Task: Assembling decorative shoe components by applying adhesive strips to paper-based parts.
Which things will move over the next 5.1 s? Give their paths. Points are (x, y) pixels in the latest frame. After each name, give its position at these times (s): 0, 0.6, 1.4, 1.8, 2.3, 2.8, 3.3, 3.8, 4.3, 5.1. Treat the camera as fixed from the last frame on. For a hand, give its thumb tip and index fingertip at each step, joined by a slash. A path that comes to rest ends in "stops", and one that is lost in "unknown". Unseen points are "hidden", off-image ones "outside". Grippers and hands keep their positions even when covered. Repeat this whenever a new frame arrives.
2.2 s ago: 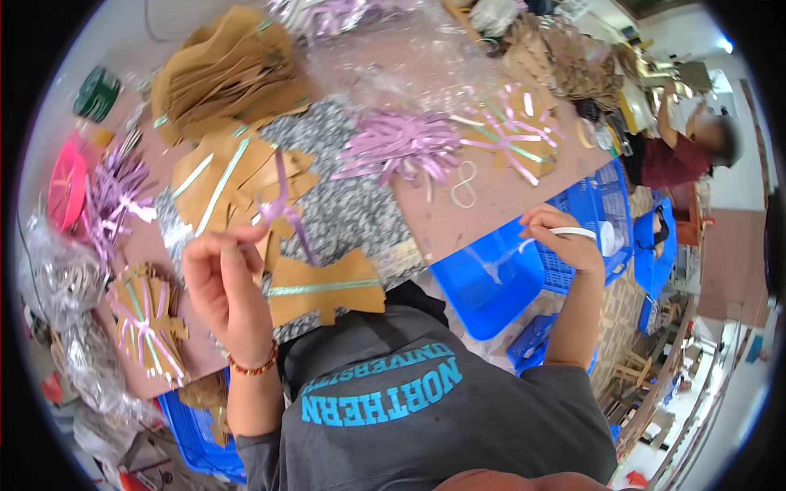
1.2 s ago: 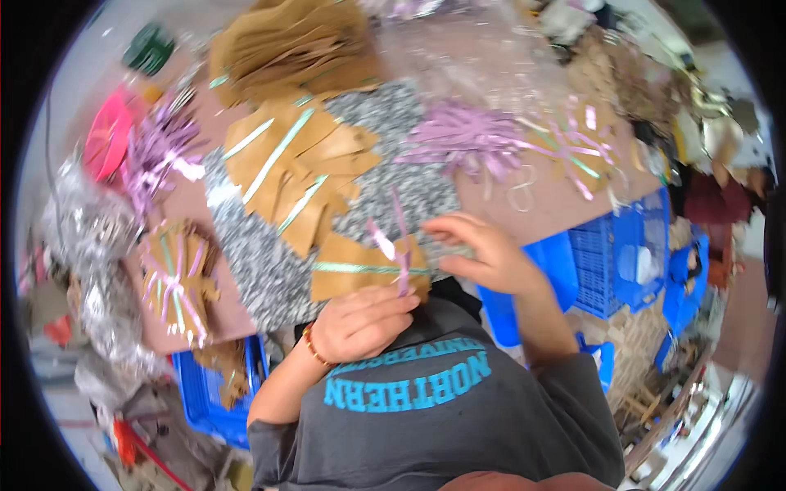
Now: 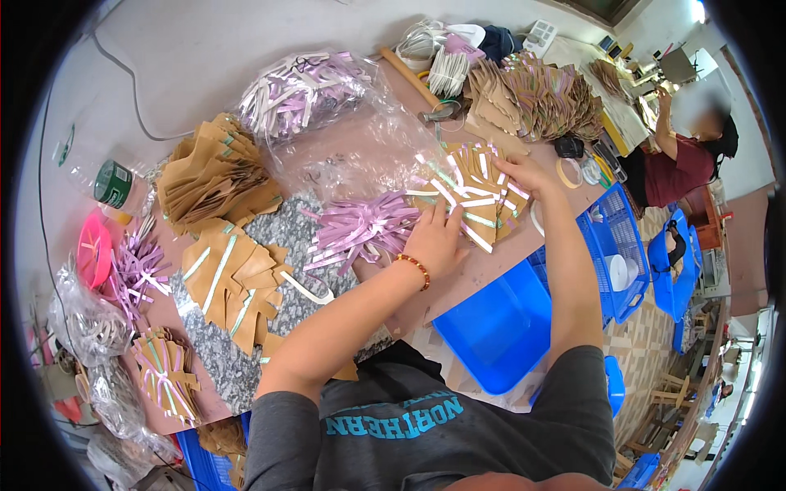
stack of tan pieces with purple and green strips: (473, 194) (483, 184) (294, 220) (166, 392) (168, 378) (149, 387) (148, 378) stops
stack of tan pieces with purple and green strips: (166, 374) (166, 374) (156, 388) (185, 407) (189, 408) (176, 414) (176, 411) (176, 411) (176, 411) hidden
smartphone: hidden hidden (132, 382) (132, 382) (132, 382) (132, 382) (114, 374) (117, 367) (118, 360) (120, 379)
left hand: (461, 252)/(459, 207) (463, 249)/(468, 206) (182, 410)/(165, 409) (171, 400)/(151, 398) (182, 383)/(154, 370) (157, 385)/(134, 376) (151, 375)/(130, 364) (142, 364)/(126, 360) (138, 360)/(122, 358) (163, 390)/(154, 389)
right hand: (489, 158)/(493, 167) (487, 199)/(492, 160) (334, 231)/(305, 168) (192, 360)/(170, 370) (194, 352)/(171, 364) (164, 356)/(149, 367) (162, 361)/(158, 369) (159, 364)/(159, 367) (158, 364)/(158, 370) (162, 360)/(133, 366)

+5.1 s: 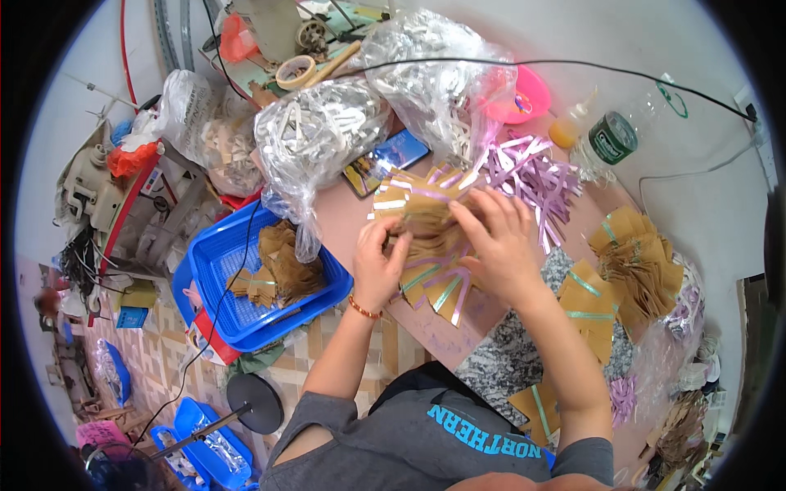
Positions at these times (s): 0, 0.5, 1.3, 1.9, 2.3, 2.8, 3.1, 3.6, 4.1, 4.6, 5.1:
purple X-shaped strip with white backing: (584, 400) (584, 400) (584, 400) (584, 400) (584, 400) (584, 400) (584, 400) (581, 404) (584, 415) (575, 412) (577, 416)
stack of tan pieces with purple and green strips: (424, 215) (443, 217) (444, 217) (437, 221) (449, 216) (445, 236) stops
single tan piece with purple and green strips: (452, 277) (452, 277) (452, 277) (467, 281) (449, 239) (450, 253) stops
tan piece with green stripe: (538, 411) (538, 411) (535, 401) (534, 394) (537, 401) (540, 408) (539, 414) (548, 421) (550, 407) stops
left hand: (408, 238)/(398, 220) (436, 258)/(430, 228) (444, 225)/(454, 201) (457, 296)/(451, 271) (429, 242)/(439, 214) (516, 389)/(533, 387) (528, 400)/(547, 398) (536, 401)/(558, 396) (574, 411)/(586, 386) (576, 399)/(582, 392) (567, 420)/(579, 406)
right hand: (471, 248)/(460, 209) (477, 303)/(477, 282) (489, 375)/(488, 351) (517, 424)/(525, 410) (533, 453)/(544, 444) outside outside (576, 411)/(580, 411) (574, 419)/(572, 417) (609, 475)/(615, 474) (617, 489)/(622, 484)

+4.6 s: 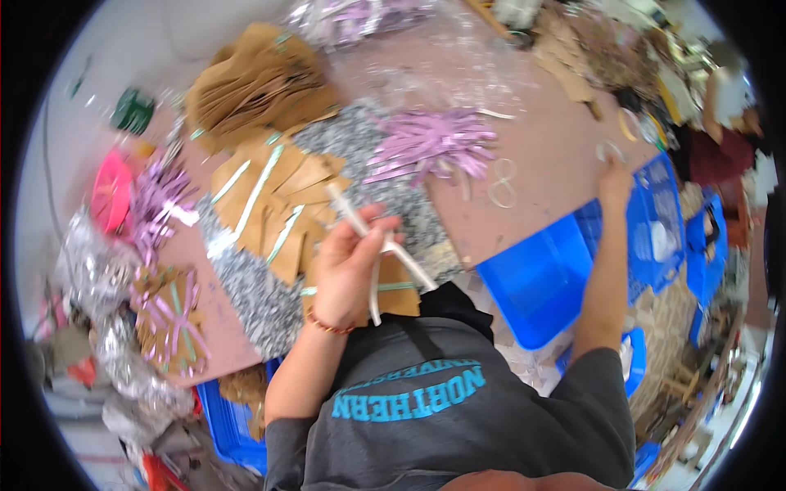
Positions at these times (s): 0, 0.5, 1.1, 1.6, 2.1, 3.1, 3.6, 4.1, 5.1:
purple X-shaped strip with white backing: (387, 242) (389, 246) (359, 283) (358, 319) (346, 317) (358, 382) (348, 350) (348, 340) (351, 340)
thin white tape roll: (609, 155) (587, 212) (383, 283) (380, 279) (402, 306) (392, 326) (411, 328) (406, 323) (410, 319)
left hand: (373, 230)/(379, 210) (398, 252)/(392, 224) (365, 283)/(353, 277) (362, 309)/(353, 314) (348, 340)/(331, 289) (363, 373)/(352, 366) (296, 319)/(289, 307) (352, 328)/(339, 308) (346, 325)/(333, 301)
right hand: (603, 163)/(607, 153) (602, 201)/(601, 187) (365, 298)/(365, 275) (367, 322)/(358, 277) (367, 335)/(378, 314) (368, 386)/(373, 354) (377, 336)/(373, 343) (379, 327)/(372, 331) (382, 325)/(382, 335)

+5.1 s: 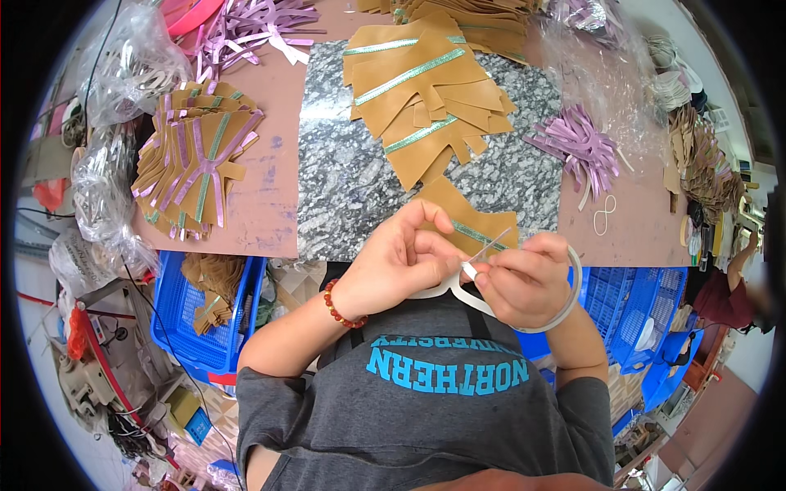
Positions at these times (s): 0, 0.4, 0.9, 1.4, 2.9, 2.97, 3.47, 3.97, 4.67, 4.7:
purple X-shaped strip with white backing: (452, 281) (455, 259) (475, 233) (448, 234) (473, 250) (471, 244) (437, 210) (467, 224) (449, 211) (449, 210)
thin white tape roll: (548, 288) (536, 285) (562, 289) (604, 288) (537, 296) (537, 302) (569, 314) (532, 260) (550, 286) (550, 286)
left hand: (451, 262)/(445, 229) (444, 257)/(446, 222) (462, 230)/(448, 198) (440, 212)/(425, 184) (466, 223)/(450, 184) (464, 216)/(446, 179) (419, 182)/(400, 156) (445, 205)/(428, 174) (450, 209)/(435, 175) (450, 209)/(435, 175)
right hand: (482, 280)/(485, 290) (478, 282)/(477, 283) (505, 279)/(503, 277) (548, 309)/(582, 300) (489, 279)/(482, 269) (489, 286)/(481, 276) (497, 312)/(528, 306) (465, 249)/(497, 248) (496, 309)/(510, 298) (497, 309)/(512, 297)

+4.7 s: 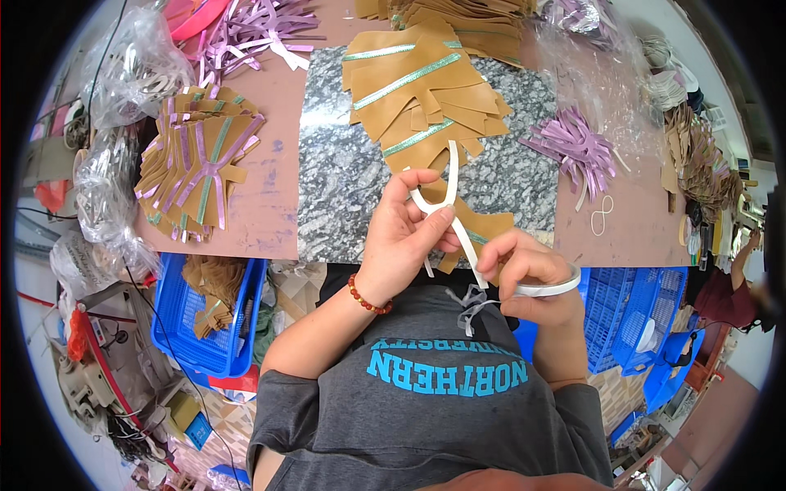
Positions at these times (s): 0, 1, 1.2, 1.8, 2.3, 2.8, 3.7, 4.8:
purple X-shaped strip with white backing: (447, 212) (449, 233) (459, 232) (425, 200) (439, 217) (516, 179) (466, 261) (459, 238)
thin white tape roll: (547, 284) (525, 283) (531, 297) (618, 284) (653, 212) (636, 202) stops
left hand: (448, 211)/(433, 178) (452, 237)/(436, 204) (459, 235)/(440, 196) (423, 204)/(411, 178) (439, 224)/(428, 210) (513, 220)/(516, 178) (444, 253)/(446, 235) (434, 234)/(440, 219)
right hand: (495, 309)/(510, 297) (469, 250)/(480, 240) (476, 273)/(479, 276) (585, 279)/(573, 271) (638, 238)/(639, 223) (495, 213)/(509, 192) (480, 252)/(482, 242) (465, 232)/(471, 228)

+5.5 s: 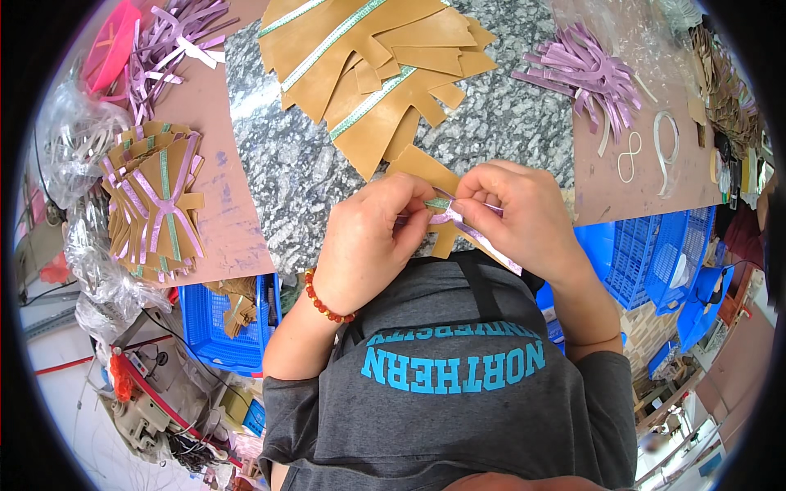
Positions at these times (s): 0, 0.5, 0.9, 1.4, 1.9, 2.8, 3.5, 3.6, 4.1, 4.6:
purple X-shaped strip with white backing: (451, 212) (453, 199) (454, 211) (451, 210) (458, 206) (487, 199) (484, 199) (480, 199) (451, 206) (451, 206)
left hand: (424, 214)/(424, 197) (433, 233)/(443, 212) (433, 251)/(452, 220) (431, 251)/(454, 214) (439, 242)/(462, 205) (467, 238)/(469, 205) (457, 236)/(473, 205) (451, 239)/(468, 212) (332, 332)/(332, 327) (321, 334)/(320, 328)
right hand: (459, 206)/(469, 202) (459, 203)/(472, 198) (505, 225)/(511, 216) (511, 206)/(528, 177) (520, 186)/(528, 169) (434, 153)/(437, 149) (434, 149)/(431, 139) (439, 143)/(435, 127) (540, 323)/(537, 322) (524, 352)/(522, 347)

